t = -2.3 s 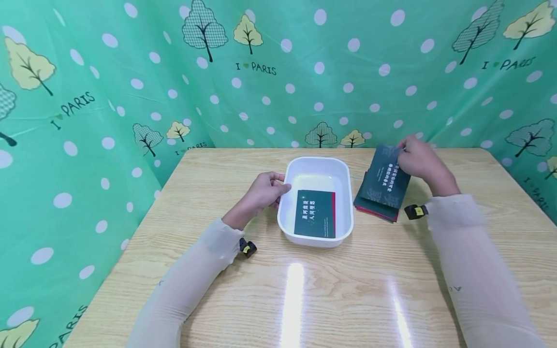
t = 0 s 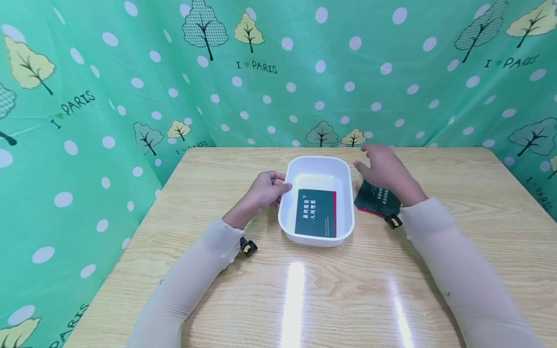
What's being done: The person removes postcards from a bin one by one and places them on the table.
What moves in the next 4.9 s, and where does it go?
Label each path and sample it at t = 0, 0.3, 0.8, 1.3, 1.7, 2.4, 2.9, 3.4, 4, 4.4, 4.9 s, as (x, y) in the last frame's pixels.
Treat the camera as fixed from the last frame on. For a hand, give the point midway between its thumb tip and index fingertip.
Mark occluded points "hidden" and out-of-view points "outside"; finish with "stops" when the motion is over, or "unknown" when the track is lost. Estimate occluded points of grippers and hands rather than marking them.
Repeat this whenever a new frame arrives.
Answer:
dark green postcard with large white characters: (315, 213) (315, 213) (315, 213) (315, 213) (316, 212) (316, 211) (316, 209) (316, 206) (323, 193) (334, 171) (365, 153)
right hand: (357, 157) (338, 164) (317, 184) (313, 196) (316, 205) (315, 203) (314, 199) (316, 185) (330, 165) (350, 142) (391, 123)

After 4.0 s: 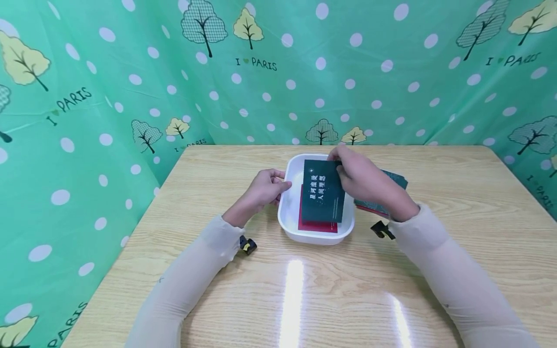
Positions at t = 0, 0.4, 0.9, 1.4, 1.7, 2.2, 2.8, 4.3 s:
dark green postcard with large white characters: (323, 191) (334, 169) (366, 151) (386, 162) (385, 175) (383, 187) stops
right hand: (330, 163) (350, 140) (393, 121) (411, 127) (406, 143) (389, 167) (385, 176) (319, 177)

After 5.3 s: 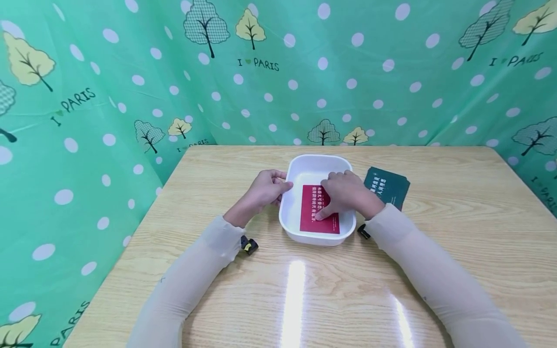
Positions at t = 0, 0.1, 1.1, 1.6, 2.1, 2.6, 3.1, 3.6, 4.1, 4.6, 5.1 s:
red postcard with white characters: (319, 209) (319, 209) (320, 202) (323, 188) (335, 168) (371, 148) (387, 161) (383, 176) (382, 184) (382, 189) (381, 191)
right hand: (317, 204) (318, 205) (316, 190) (323, 166) (344, 143) (390, 119) (401, 133) (392, 150) (390, 167) (388, 176) (387, 176)

